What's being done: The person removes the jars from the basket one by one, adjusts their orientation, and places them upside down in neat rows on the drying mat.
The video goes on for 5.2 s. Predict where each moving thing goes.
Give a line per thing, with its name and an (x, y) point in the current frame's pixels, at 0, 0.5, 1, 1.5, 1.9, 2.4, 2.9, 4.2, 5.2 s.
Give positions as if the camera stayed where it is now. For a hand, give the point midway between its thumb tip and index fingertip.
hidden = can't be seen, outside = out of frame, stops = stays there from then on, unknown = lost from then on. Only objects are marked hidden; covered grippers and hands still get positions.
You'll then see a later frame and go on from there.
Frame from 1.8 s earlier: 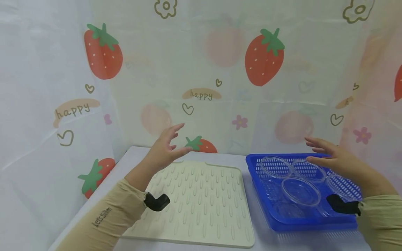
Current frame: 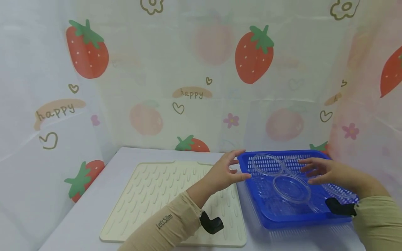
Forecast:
clear plastic jar: (288, 197) (288, 197) (285, 197) (284, 196) (281, 196) (275, 194) (274, 192) (276, 189) (276, 162)
left hand: (243, 160) (246, 165) (244, 168) (242, 169) (239, 171) (234, 171) (235, 172) (231, 171) (215, 159)
right hand: (293, 169) (293, 176) (288, 181) (286, 181) (283, 182) (274, 188) (275, 182) (269, 176) (274, 152)

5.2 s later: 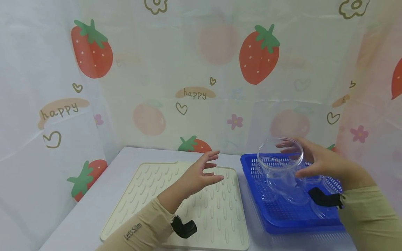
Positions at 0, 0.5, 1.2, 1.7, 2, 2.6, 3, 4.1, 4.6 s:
clear plastic jar: (281, 165) (264, 148) (224, 148) (204, 163) (199, 168) (194, 173) (193, 176) (195, 169) (190, 162)
left hand: (218, 161) (201, 152) (187, 151) (182, 160) (181, 163) (187, 170) (190, 172) (179, 166) (171, 159)
right hand: (278, 155) (262, 142) (224, 145) (205, 159) (201, 163) (195, 170) (194, 173) (203, 158) (207, 148)

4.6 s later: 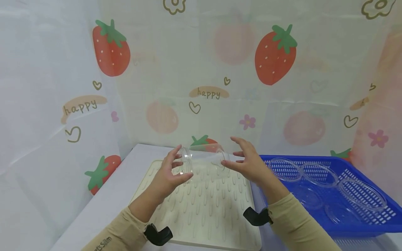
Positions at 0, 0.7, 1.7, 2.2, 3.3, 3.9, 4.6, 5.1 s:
clear plastic jar: (204, 161) (198, 155) (209, 157) (208, 151) (190, 150) (173, 159) (167, 164) (168, 164)
left hand: (186, 157) (179, 151) (189, 155) (186, 154) (153, 149) (149, 150) (152, 152) (153, 152)
right hand: (222, 148) (223, 149) (220, 150) (222, 146) (191, 145) (176, 153) (171, 158) (175, 158)

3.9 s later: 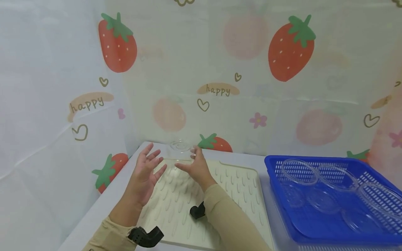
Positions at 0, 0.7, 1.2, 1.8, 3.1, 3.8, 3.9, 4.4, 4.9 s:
left hand: (157, 150) (160, 151) (161, 152) (163, 152) (191, 145) (204, 148) (204, 149) (206, 152) (205, 154)
right hand: (183, 152) (178, 157) (182, 157) (191, 146) (245, 134) (284, 143) (288, 144) (297, 152) (295, 155)

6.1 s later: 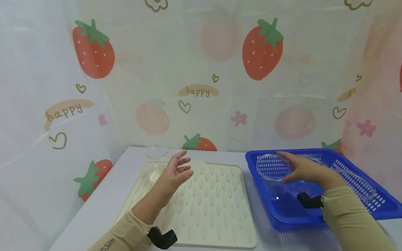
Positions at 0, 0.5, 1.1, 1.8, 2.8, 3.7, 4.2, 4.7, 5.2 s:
clear plastic jar: (274, 176) (275, 173) (274, 172) (273, 166) (261, 149) (221, 158) (211, 161) (208, 164) (207, 167)
left hand: (188, 159) (190, 159) (191, 160) (192, 160) (193, 158) (199, 154) (198, 154) (199, 158) (198, 161)
right hand: (271, 164) (269, 161) (267, 160) (268, 156) (259, 142) (219, 149) (209, 154) (203, 155) (200, 155)

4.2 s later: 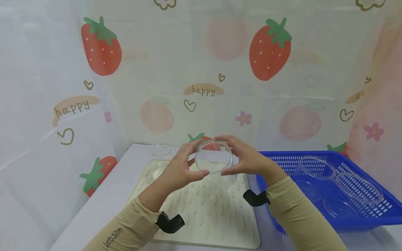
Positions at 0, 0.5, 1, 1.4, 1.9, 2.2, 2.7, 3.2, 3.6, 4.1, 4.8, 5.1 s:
clear plastic jar: (216, 161) (214, 164) (213, 167) (209, 162) (205, 153) (199, 150) (196, 148) (197, 147) (200, 149) (203, 152) (205, 153) (208, 152)
left hand: (203, 153) (205, 157) (203, 160) (199, 158) (187, 151) (181, 147) (177, 145) (178, 145) (180, 147) (180, 149) (188, 158) (189, 158)
right hand: (214, 153) (208, 154) (205, 155) (209, 151) (211, 147) (211, 144) (212, 145) (211, 148) (214, 148) (218, 145) (220, 143) (221, 142)

